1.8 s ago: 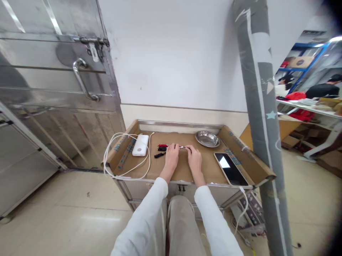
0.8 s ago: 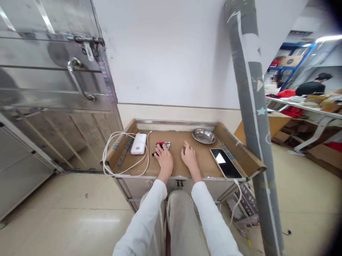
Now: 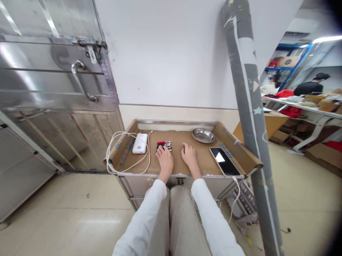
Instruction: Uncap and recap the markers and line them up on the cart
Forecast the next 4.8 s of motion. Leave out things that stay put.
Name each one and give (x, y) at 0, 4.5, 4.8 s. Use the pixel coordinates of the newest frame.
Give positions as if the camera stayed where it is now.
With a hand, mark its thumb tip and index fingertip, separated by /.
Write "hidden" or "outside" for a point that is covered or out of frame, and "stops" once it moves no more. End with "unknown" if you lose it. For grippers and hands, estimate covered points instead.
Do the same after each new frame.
black-capped marker: hidden (167, 149) (177, 142)
right hand: (184, 150)/(183, 145) (172, 146)/(172, 148) (183, 140)/(183, 142)

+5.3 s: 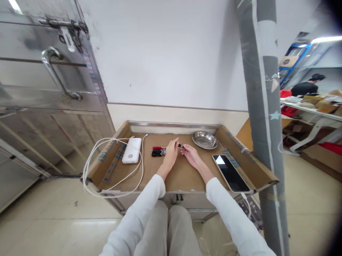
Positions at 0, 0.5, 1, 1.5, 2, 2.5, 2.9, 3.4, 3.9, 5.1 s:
black-capped marker: (158, 155) (158, 155) (158, 155) (158, 155) (158, 155) (157, 155) (168, 154) (177, 153) (176, 151) (180, 153)
left hand: (178, 143)/(180, 139) (175, 141)/(175, 138) (176, 148)/(177, 147) (175, 151)/(177, 150) (175, 150)/(174, 149) (168, 151)/(168, 149) (169, 156)/(169, 153) (178, 154)/(176, 147) (175, 151)/(174, 148) (170, 149)/(170, 146)
right hand: (184, 146)/(183, 146) (186, 145)/(185, 144) (183, 148)/(181, 147) (181, 153)/(180, 152) (185, 150)/(183, 151) (185, 151)/(181, 150) (182, 155)/(176, 152) (180, 156)/(178, 154) (182, 155)/(179, 153) (183, 153)/(181, 152)

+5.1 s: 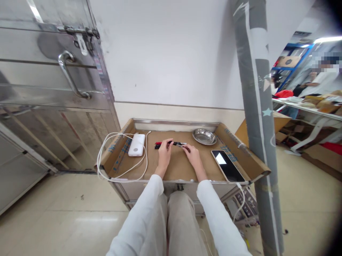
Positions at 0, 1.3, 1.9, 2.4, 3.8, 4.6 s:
left hand: (172, 143)/(172, 141) (168, 142)/(168, 141) (170, 142)/(170, 141) (176, 147)/(178, 147) (177, 149)/(178, 149) (175, 148)/(176, 149)
right hand: (184, 148)/(182, 147) (181, 148)/(178, 147) (180, 149)/(174, 148) (183, 151)/(178, 148) (183, 148)/(180, 145) (185, 148)/(182, 146)

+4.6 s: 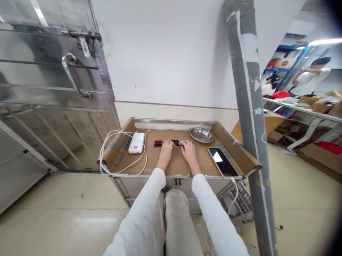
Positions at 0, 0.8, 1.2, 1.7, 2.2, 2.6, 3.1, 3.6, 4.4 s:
black-capped marker: (159, 146) (159, 146) (162, 144) (170, 144) (177, 144) (177, 143) (177, 143) stops
left hand: (173, 146)/(174, 147) (169, 144)/(169, 144) (164, 145)/(164, 144) (168, 143)/(166, 143) (177, 146)/(177, 143) (174, 142)/(174, 139) (171, 141)/(171, 137) (176, 147)/(178, 145) (174, 147)/(177, 146)

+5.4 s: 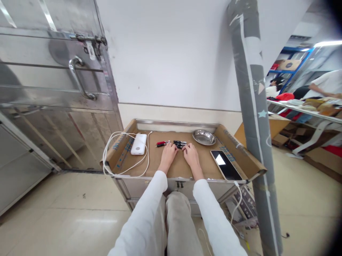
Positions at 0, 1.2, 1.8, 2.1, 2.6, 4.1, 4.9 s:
black-capped marker: (162, 145) (179, 145) (179, 146) (178, 146) (178, 149) (180, 151) (180, 150)
left hand: (177, 149)/(176, 150) (179, 149)/(178, 147) (178, 147)/(178, 143) (175, 145)/(176, 142) (172, 146)/(173, 143) (178, 154)/(180, 153) (178, 152)/(179, 151)
right hand: (186, 149)/(183, 150) (183, 151)/(180, 143) (183, 151)/(179, 147) (183, 151)/(179, 147) (182, 152)/(179, 150) (188, 147)/(187, 147) (182, 152)/(180, 152)

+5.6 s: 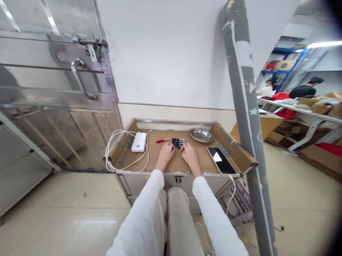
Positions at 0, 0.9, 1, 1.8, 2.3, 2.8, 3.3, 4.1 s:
red-capped marker: (162, 141) (163, 141) (162, 142) (178, 145) (176, 143) (175, 143) (178, 148) (178, 148)
left hand: (174, 148)/(174, 150) (162, 146)/(162, 143) (161, 146)/(162, 145) (178, 146)/(178, 141) (174, 144)/(174, 139) (169, 142)/(170, 139) (176, 150)/(177, 150) (176, 150)/(177, 150)
right hand: (186, 151)/(181, 150) (183, 152)/(176, 149) (183, 152)/(177, 149) (182, 147)/(178, 143) (180, 149)/(176, 143) (180, 148)/(177, 146) (184, 146)/(181, 144) (180, 149)/(179, 150)

